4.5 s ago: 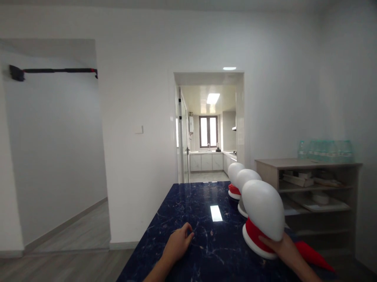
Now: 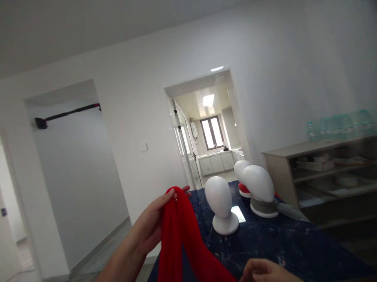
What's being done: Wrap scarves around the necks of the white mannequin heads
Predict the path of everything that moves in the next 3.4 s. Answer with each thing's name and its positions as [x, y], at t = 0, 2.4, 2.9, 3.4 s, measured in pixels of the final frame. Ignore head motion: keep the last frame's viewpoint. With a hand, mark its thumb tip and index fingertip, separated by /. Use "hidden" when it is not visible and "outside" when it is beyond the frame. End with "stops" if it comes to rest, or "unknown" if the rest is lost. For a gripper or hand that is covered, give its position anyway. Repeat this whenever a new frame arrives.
white mannequin head: [220, 203] [216, 196] [177, 198] [179, 197]
deep red scarf: [180, 227] [202, 222] stops
left hand: [178, 192]/[186, 191] [223, 207]/[209, 198] [183, 208]/[177, 203] [186, 208]/[182, 206]
right hand: [249, 261]/[245, 266] [253, 225]/[253, 229] [253, 228]/[251, 230] [254, 228]/[251, 227]

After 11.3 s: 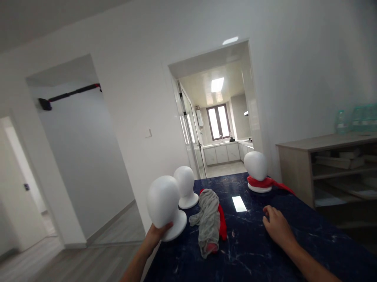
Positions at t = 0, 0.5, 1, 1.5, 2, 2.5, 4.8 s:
white mannequin head: [257, 170] [257, 170] [257, 170] [257, 170] [255, 170] [245, 188] [249, 195]
sheer coral-red scarf: [264, 183] [264, 183] [264, 183] [264, 183] [262, 182] [260, 205] hidden
right hand: [266, 216]/[264, 214] [268, 217]/[265, 214] [268, 216]/[264, 212] [271, 200]/[266, 192] [259, 193]/[253, 188] [266, 215]/[257, 208] unknown

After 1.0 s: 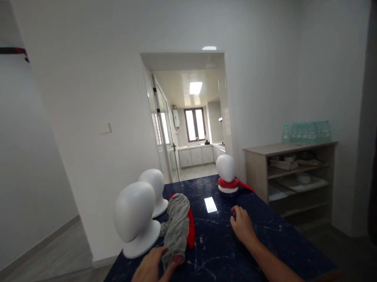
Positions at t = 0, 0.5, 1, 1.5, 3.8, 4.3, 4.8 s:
white mannequin head: [226, 172] [226, 172] [225, 173] [215, 191] [218, 198] stops
sheer coral-red scarf: [232, 184] [232, 184] [231, 184] [228, 206] hidden [223, 250] [236, 257]
left hand: [172, 260]/[168, 250] [219, 226]/[218, 244] [222, 230]/[222, 243] [217, 229]/[205, 209] [216, 230]/[207, 213] [252, 279]/[257, 258] [200, 238]/[196, 250]
right hand: [235, 217]/[231, 213] [237, 201]/[233, 193] [227, 195]/[223, 191] [232, 216]/[226, 210] unknown

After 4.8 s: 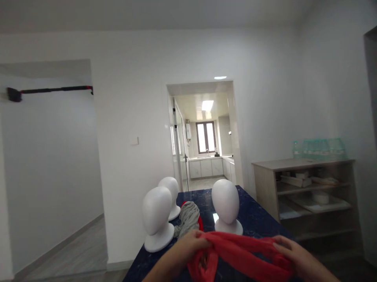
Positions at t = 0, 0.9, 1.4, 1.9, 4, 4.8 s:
white mannequin head: [226, 206] [226, 206] [226, 206] [226, 206] [130, 257] hidden
sheer coral-red scarf: [239, 251] [193, 220] [194, 218] stops
left hand: [210, 234]/[206, 242] [199, 190]/[195, 197] unknown
right hand: [274, 240]/[270, 242] [255, 232]/[250, 232] stops

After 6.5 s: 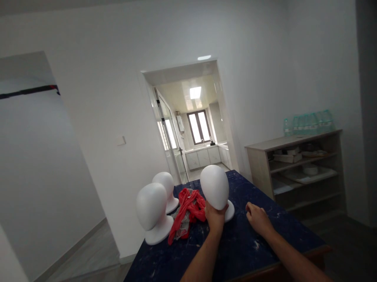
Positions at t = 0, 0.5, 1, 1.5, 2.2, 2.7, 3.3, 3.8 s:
sheer coral-red scarf: [190, 205] [190, 205] [183, 196] [173, 183] [198, 200] [184, 207] [147, 219] [179, 233]
left hand: [225, 206]/[212, 197] [208, 225]/[204, 211] unknown
right hand: [250, 212]/[247, 212] [250, 212]/[247, 213] [250, 211]/[247, 213] [251, 207]/[248, 208] [202, 170]/[193, 173] [203, 187]/[197, 195] [206, 216]/[204, 188] [178, 236]/[170, 212]

